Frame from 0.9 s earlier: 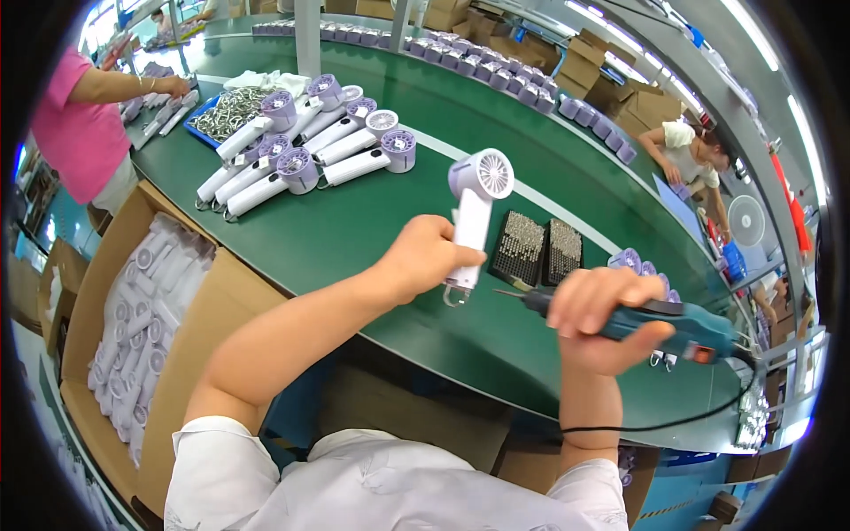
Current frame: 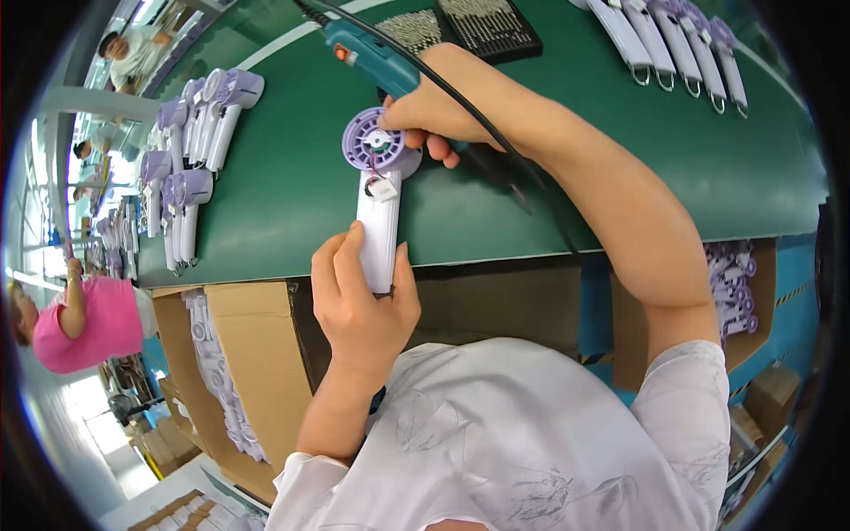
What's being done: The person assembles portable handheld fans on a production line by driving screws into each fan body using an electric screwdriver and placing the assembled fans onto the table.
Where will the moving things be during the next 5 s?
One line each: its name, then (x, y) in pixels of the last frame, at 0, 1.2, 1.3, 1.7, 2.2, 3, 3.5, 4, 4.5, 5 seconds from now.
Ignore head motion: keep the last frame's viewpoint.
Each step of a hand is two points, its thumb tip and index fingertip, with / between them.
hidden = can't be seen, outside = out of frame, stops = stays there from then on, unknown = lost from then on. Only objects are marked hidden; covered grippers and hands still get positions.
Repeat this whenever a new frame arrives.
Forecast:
white and purple handheld fan: (380, 199) (391, 202) (391, 199) (399, 204) (411, 198) (412, 194) stops
teal corded electric screwdriver: (405, 82) (420, 81) (420, 79) (415, 83) outside outside outside outside outside outside
left hand: (392, 249)/(361, 226) (364, 171)/(365, 108) (364, 170)/(365, 104) (369, 182)/(374, 107) (389, 183)/(395, 114) (394, 182)/(398, 113) (394, 181)/(398, 112) (397, 180)/(399, 113) (396, 181)/(398, 111) (404, 171)/(404, 102)
right hand: (391, 120)/(408, 127) (397, 127)/(444, 128) (397, 124)/(449, 126) (405, 136)/(448, 115) outside outside outside outside outside/(263, 1) outside

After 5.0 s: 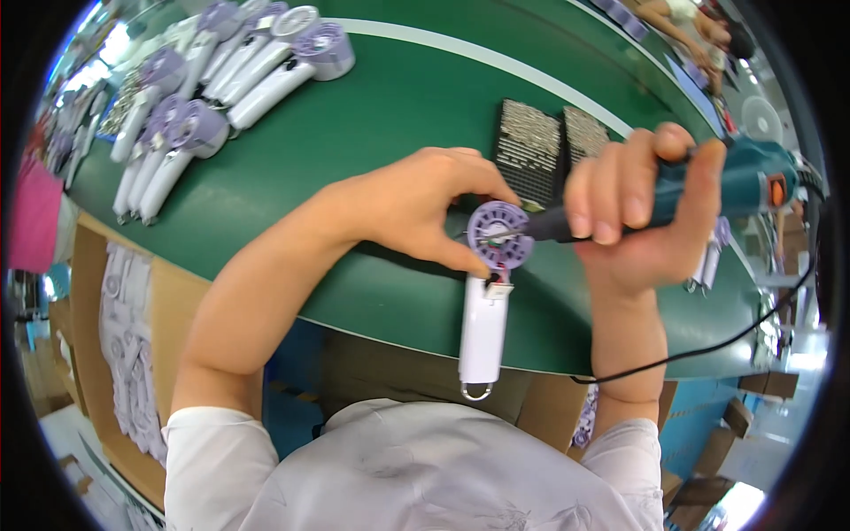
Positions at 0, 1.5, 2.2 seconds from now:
white and purple handheld fan: (489, 295) (487, 277) (484, 281)
teal corded electric screwdriver: (671, 192) (693, 209) (695, 206)
left hand: (482, 267)/(514, 205) (502, 226)/(503, 214) (492, 220)/(497, 206)
right hand: (716, 154)/(674, 133) (731, 177)/(691, 153) (727, 182)/(684, 146)

